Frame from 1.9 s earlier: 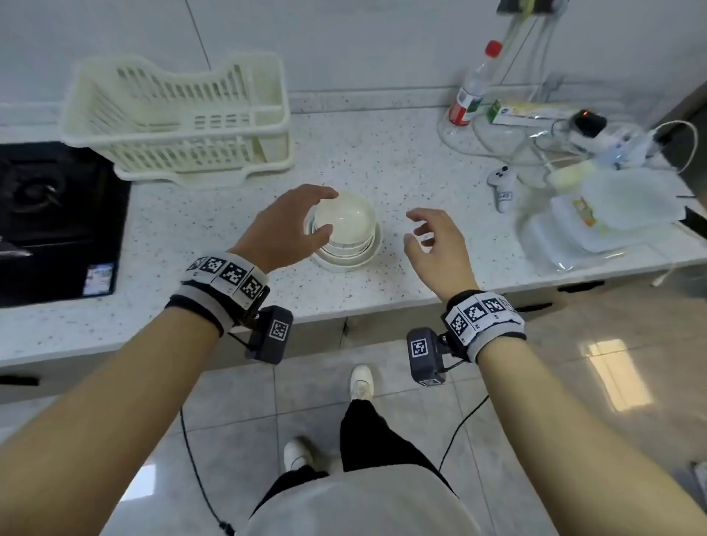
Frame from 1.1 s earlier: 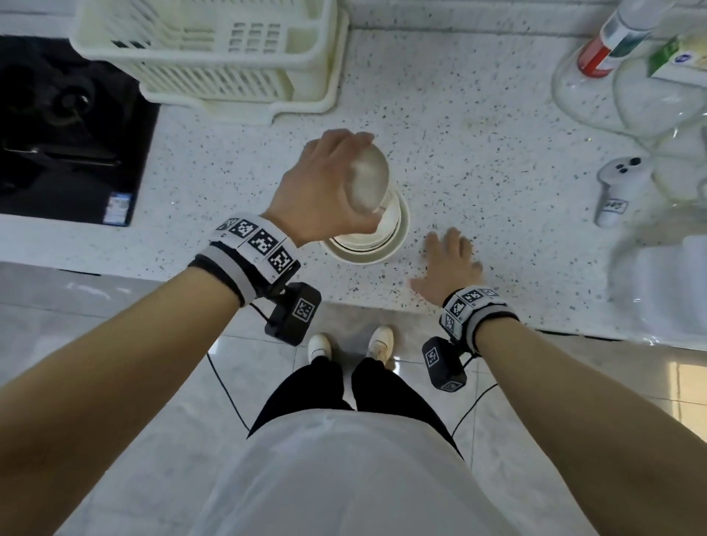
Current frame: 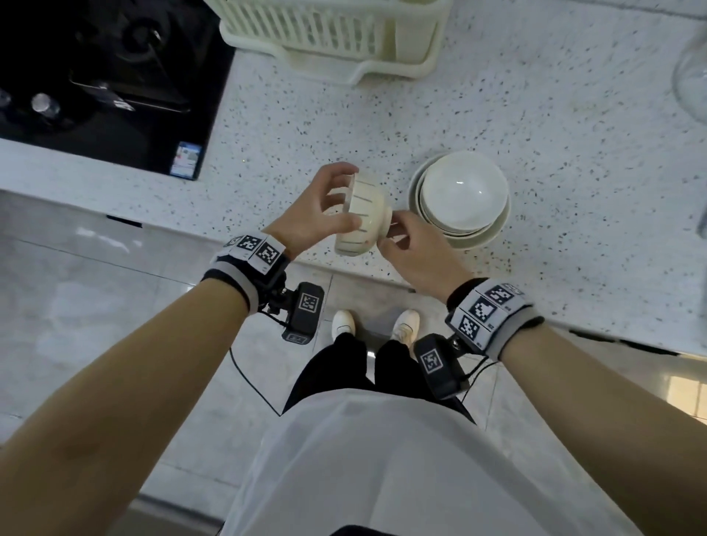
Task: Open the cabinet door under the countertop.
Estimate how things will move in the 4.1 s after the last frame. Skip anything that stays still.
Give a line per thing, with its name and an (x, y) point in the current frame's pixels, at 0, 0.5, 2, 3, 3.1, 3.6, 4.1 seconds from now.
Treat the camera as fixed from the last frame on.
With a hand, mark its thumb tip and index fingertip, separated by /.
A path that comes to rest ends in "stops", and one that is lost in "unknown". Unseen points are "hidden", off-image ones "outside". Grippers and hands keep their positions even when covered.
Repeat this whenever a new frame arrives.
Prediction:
cream bowl with dark stripes: (362, 214) (371, 201) hidden hidden hidden hidden (390, 263)
gray cabinet door: hidden hidden (492, 296) (500, 339) (500, 348) (545, 397) (593, 395)
left hand: (362, 220)/(356, 176) (371, 236)/(382, 172) (358, 305)/(380, 274) (408, 413)/(444, 389) (415, 431)/(450, 410) (478, 484)/(511, 471) (464, 435)/(495, 415)
right hand: (378, 237)/(380, 223) (391, 265)/(384, 262) (411, 304)/(406, 297) (429, 414)/(423, 403) (466, 431)/(463, 419) (553, 535)/(586, 521) (553, 488)/(580, 475)

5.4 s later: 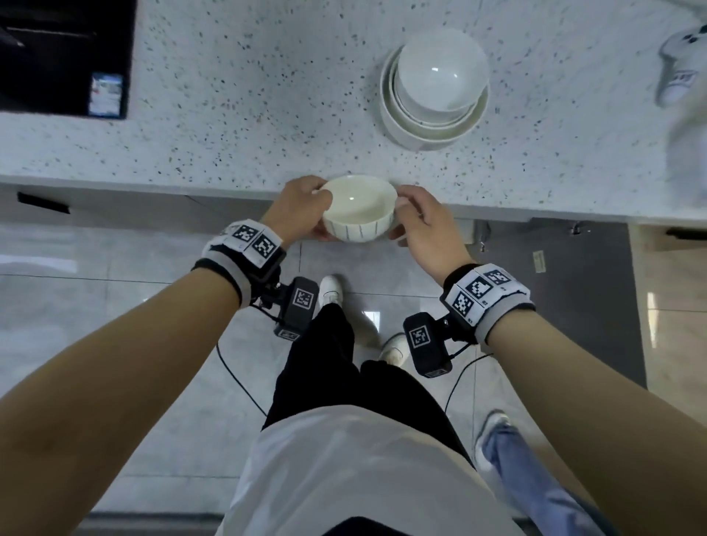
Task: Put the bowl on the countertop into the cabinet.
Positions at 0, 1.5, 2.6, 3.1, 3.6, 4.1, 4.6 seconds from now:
cream bowl with dark stripes: (358, 207) (503, 197) hidden hidden hidden hidden hidden
small white bowl: (442, 73) (442, 73) (442, 73) (439, 68) (468, 32) (554, 84) (600, 252)
left hand: (322, 200)/(335, 195) (491, 195)/(483, 185) (501, 233)/(510, 211) (377, 121)/(388, 107) outside (546, 19)/(561, 45) (583, 253)/(586, 213)
right hand: (400, 201)/(391, 192) (510, 205)/(510, 201) (552, 217)/(545, 204) (467, 77)/(477, 61) (512, 56)/(495, 47) (629, 69)/(586, 88) (616, 271)/(626, 242)

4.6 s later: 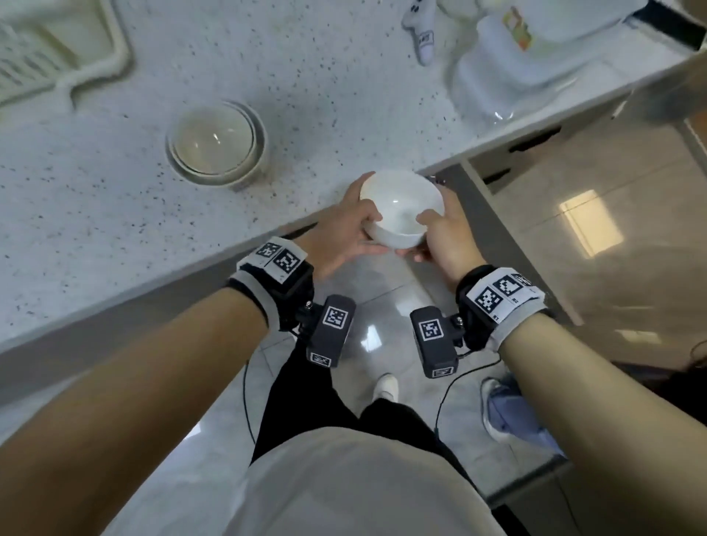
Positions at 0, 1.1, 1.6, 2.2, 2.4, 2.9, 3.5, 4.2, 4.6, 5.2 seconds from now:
small white bowl: (400, 207) (330, 221) (318, 202) (321, 209) stops
cream bowl with dark stripes: (212, 139) (212, 139) (212, 139) (212, 139) (212, 139) (212, 139) (214, 142) (202, 131) (172, 147) (316, 193)
left hand: (380, 216)/(379, 180) (320, 228)/(316, 227) (306, 212)/(309, 213) (334, 246)/(328, 235) (318, 262)/(318, 246) (177, 200)/(178, 181) (182, 133)/(157, 126) (155, 124)/(151, 117) (125, 165)/(131, 168) (268, 171)/(300, 224)
right hand: (421, 215)/(420, 188) (341, 226)/(342, 214) (330, 204)/(334, 196) (356, 239)/(344, 238) (352, 246)/(338, 248) (259, 140)/(241, 138) (236, 120)/(218, 101) (228, 107)/(214, 93) (175, 152)/(167, 109) (329, 162)/(329, 175)

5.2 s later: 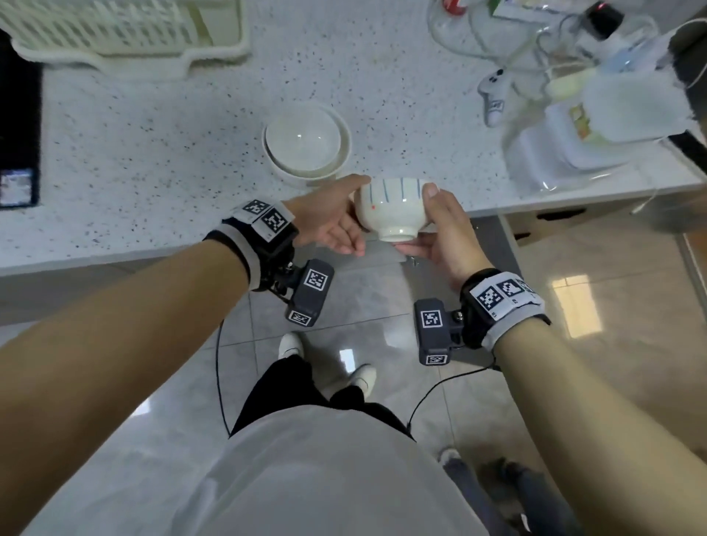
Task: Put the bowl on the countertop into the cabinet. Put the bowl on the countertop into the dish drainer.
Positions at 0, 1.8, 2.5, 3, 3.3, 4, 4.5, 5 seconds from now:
cream bowl with dark stripes: (393, 208) (408, 211) (446, 225) hidden hidden hidden hidden hidden
small white bowl: (303, 138) (303, 138) (303, 138) (303, 138) (303, 138) (306, 144) (309, 146) (259, 60)
left hand: (365, 179)/(370, 229) (399, 211)/(400, 221) (412, 278)/(415, 263) (326, 215)/(332, 193) (256, 139)/(257, 129) (285, 106)/(282, 105) (280, 124)/(280, 128) (218, 72)/(231, 93)
right hand: (423, 186)/(411, 196) (423, 215)/(420, 217) (447, 272)/(438, 263) (405, 189)/(390, 174) (353, 134)/(344, 128) (333, 133)/(326, 114) (333, 112)/(326, 123) (281, 2)/(267, 18)

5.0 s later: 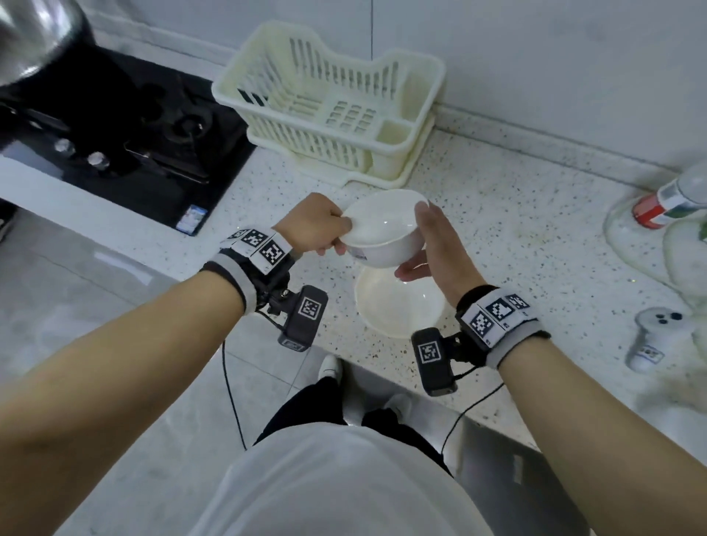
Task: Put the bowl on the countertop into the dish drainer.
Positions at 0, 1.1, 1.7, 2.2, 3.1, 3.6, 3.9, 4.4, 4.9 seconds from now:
small white bowl: (384, 228) (360, 71) (356, 113) stops
large white bowl with label: (399, 298) (399, 298) (399, 298) (399, 298) (375, 232) (297, 109) (274, 44) (289, 77) (281, 72)
left hand: (343, 228)/(346, 244) (332, 79)/(333, 79) (335, 98)/(324, 81) (375, 270)/(366, 265) (340, 209)/(344, 237) (253, 127)/(275, 144) (251, 62)/(264, 86) (275, 91)/(273, 103) (298, 106)/(300, 89)
right hand: (419, 206)/(407, 205) (395, 129)/(413, 115) (396, 126)/(411, 116) (434, 259)/(441, 251) (421, 201)/(391, 230) (356, 103)/(350, 127) (357, 124)/(381, 120) (363, 121)/(386, 123) (382, 134)/(393, 123)

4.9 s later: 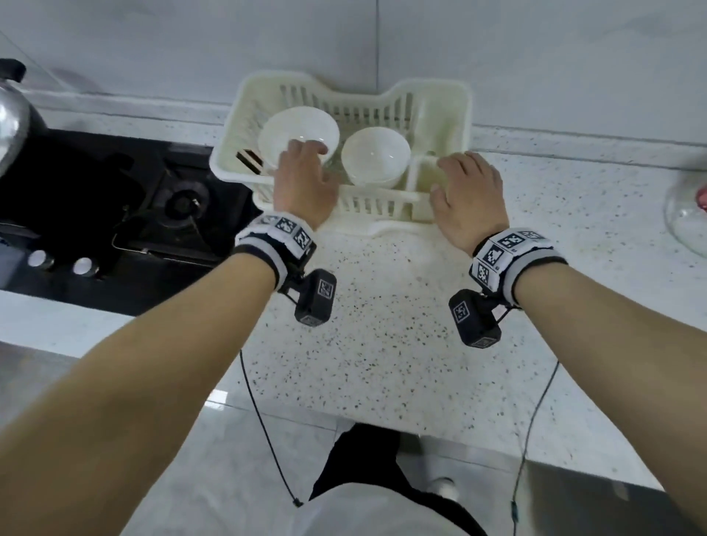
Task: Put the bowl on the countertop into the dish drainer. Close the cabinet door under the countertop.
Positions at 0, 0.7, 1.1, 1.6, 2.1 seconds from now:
gray cabinet door: (591, 503) outside outside outside (554, 504)
left hand: (326, 171)/(322, 150) (569, 522)/(594, 478) (554, 512)/(593, 471) (481, 457)/(502, 418) (444, 440)/(464, 402)
right hand: (437, 186)/(439, 167) outside outside outside (567, 520)/(568, 517)

